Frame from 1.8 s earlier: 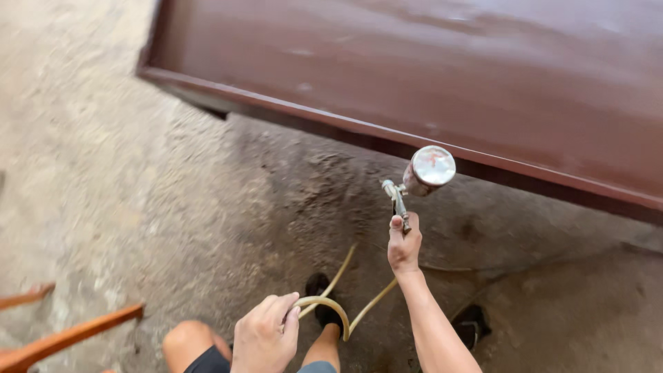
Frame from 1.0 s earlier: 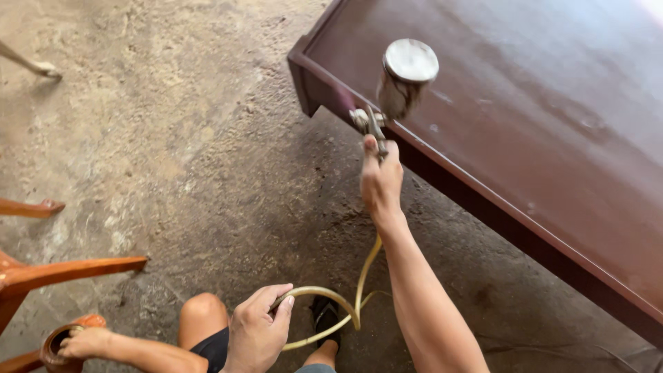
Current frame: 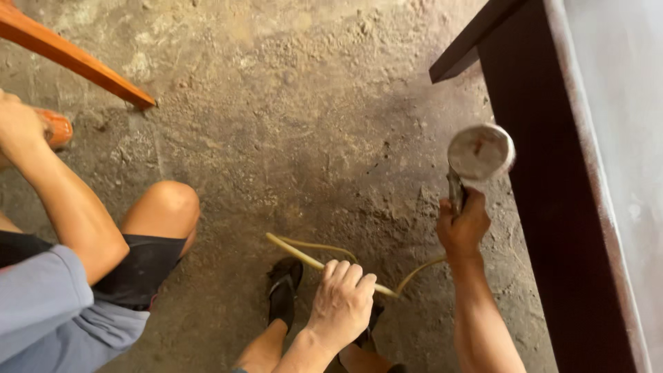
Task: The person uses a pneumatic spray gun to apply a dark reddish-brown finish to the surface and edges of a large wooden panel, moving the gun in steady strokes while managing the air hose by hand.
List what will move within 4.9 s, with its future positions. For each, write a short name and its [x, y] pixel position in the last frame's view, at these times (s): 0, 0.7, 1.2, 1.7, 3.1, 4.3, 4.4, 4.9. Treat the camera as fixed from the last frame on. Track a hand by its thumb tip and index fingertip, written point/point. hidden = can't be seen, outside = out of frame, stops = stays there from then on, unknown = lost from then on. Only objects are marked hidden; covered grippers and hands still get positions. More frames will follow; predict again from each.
metal spray gun with paint cup: [471, 166] [477, 195] [436, 202] [408, 200] outside outside outside outside
yellow air hose: [316, 264] [327, 266] [280, 275] [266, 275] outside outside outside outside
left hand: [370, 286]/[370, 282] [315, 249]/[317, 246] [266, 255]/[266, 253] [248, 257]/[252, 253] outside outside outside outside
right hand: [445, 194]/[464, 184] [517, 181]/[489, 171] [451, 213]/[418, 208] [433, 208]/[394, 204] outside outside outside outside

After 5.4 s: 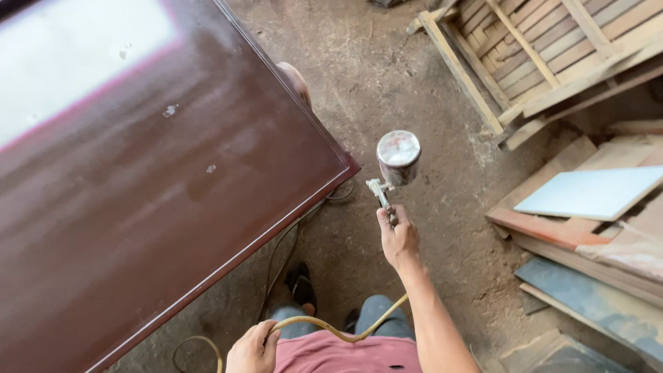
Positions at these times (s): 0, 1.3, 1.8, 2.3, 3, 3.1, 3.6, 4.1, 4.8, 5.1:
metal spray gun with paint cup: [391, 178] [364, 157] [320, 120] [257, 240] outside outside outside outside outside outside
yellow air hose: [316, 322] [234, 274] [193, 349] outside outside outside outside outside outside outside
left hand: [278, 331]/[276, 319] [209, 286]/[205, 281] [240, 258]/[239, 251] outside outside outside outside outside outside outside
right hand: [382, 208]/[389, 211] [366, 206]/[347, 203] [333, 181]/[329, 170] [305, 265]/[296, 257] outside outside outside outside outside outside

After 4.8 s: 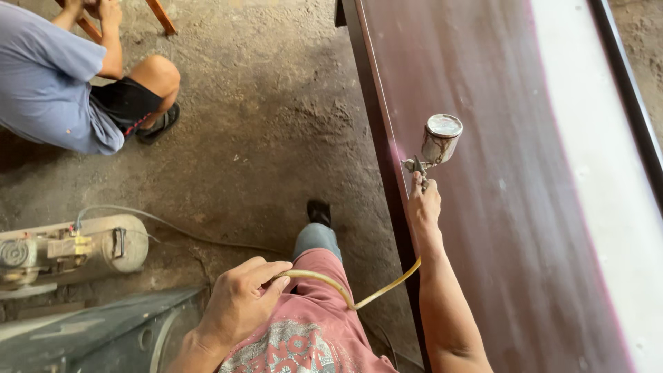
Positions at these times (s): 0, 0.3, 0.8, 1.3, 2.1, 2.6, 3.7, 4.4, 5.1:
metal spray gun with paint cup: [431, 155] [424, 102] outside [414, 15] [465, 198] outside outside outside outside
yellow air hose: [326, 280] [310, 184] [313, 74] [305, 64] [373, 92] [431, 243] outside outside outside
left hand: [287, 280]/[288, 265] [270, 178]/[272, 165] [261, 81]/[263, 69] [254, 45]/[256, 33] [369, 59]/[378, 57] [443, 203]/[452, 197] outside outside outside
right hand: [417, 174]/[421, 188] [408, 118]/[411, 136] outside/[382, 7] [397, 24]/[394, 46] [437, 187]/[431, 196] outside outside outside outside

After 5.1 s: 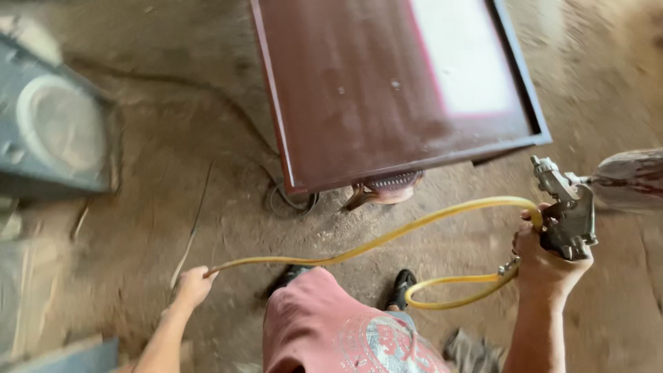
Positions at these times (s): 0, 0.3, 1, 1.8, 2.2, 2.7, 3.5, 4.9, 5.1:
metal spray gun with paint cup: [590, 192] [544, 154] [455, 169] [542, 267] outside outside outside outside outside
yellow air hose: [368, 247] [406, 339] [422, 358] [535, 346] [603, 287] outside outside outside outside
left hand: [220, 268]/[210, 275] [266, 370]/outside outside [594, 341]/[581, 342] [600, 296]/[581, 300] outside outside outside outside
right hand: [528, 224]/[542, 210] [504, 214]/[509, 196] [465, 224]/[459, 211] [583, 285]/[553, 266] outside/[658, 145] outside outside outside outside

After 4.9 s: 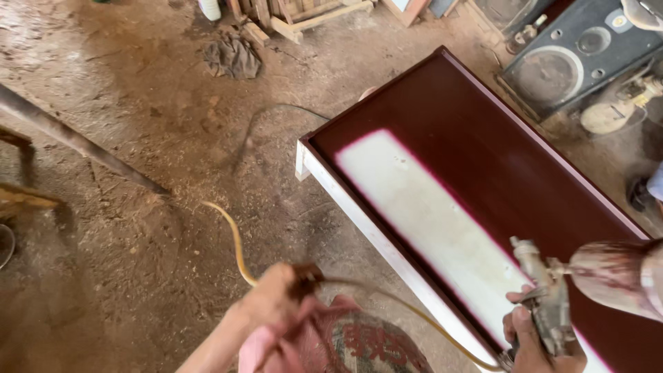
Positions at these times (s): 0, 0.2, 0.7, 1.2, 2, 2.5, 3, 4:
metal spray gun with paint cup: [578, 277] [553, 288] [621, 334] [589, 349] [597, 372] outside [572, 358] outside
yellow air hose: [347, 282] [287, 297] [336, 312] [406, 365] [382, 333] [325, 325] outside [412, 318]
left hand: [311, 285]/[318, 284] [354, 321]/[356, 309] [405, 363]/[406, 341] [400, 370]/[402, 361] [370, 337]/[371, 318] [390, 348]/[401, 321] outside [386, 318]/[382, 316]
right hand: [526, 313]/[532, 299] [516, 330]/[517, 319] [572, 366]/[568, 357] outside/[538, 366] outside outside outside/[520, 372] outside

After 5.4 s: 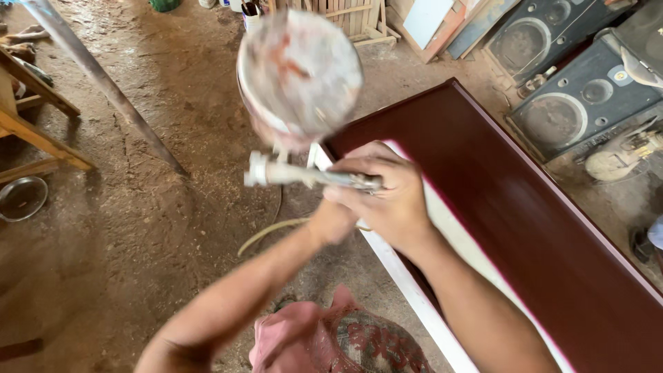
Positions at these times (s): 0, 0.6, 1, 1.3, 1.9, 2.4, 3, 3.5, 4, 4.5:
metal spray gun with paint cup: [295, 135] [339, 149] [333, 144] [439, 205] outside outside [505, 358] [504, 353] [493, 345] [508, 358]
yellow air hose: [290, 223] [269, 206] [269, 206] [269, 206] [443, 348] [399, 299] [405, 317] [402, 323] [399, 324] [404, 329]
left hand: [372, 195]/[373, 173] [316, 244]/[320, 229] [317, 243]/[324, 238] [391, 304]/[396, 293] [413, 338]/[407, 337] [358, 298]/[349, 298] [359, 312]/[352, 307] [356, 312]/[358, 301] [356, 309]/[354, 297] [364, 306]/[362, 297]
right hand: [328, 207]/[327, 183] [320, 246]/[340, 206] [488, 346]/[535, 307] [416, 325]/[450, 270] outside outside outside outside outside outside

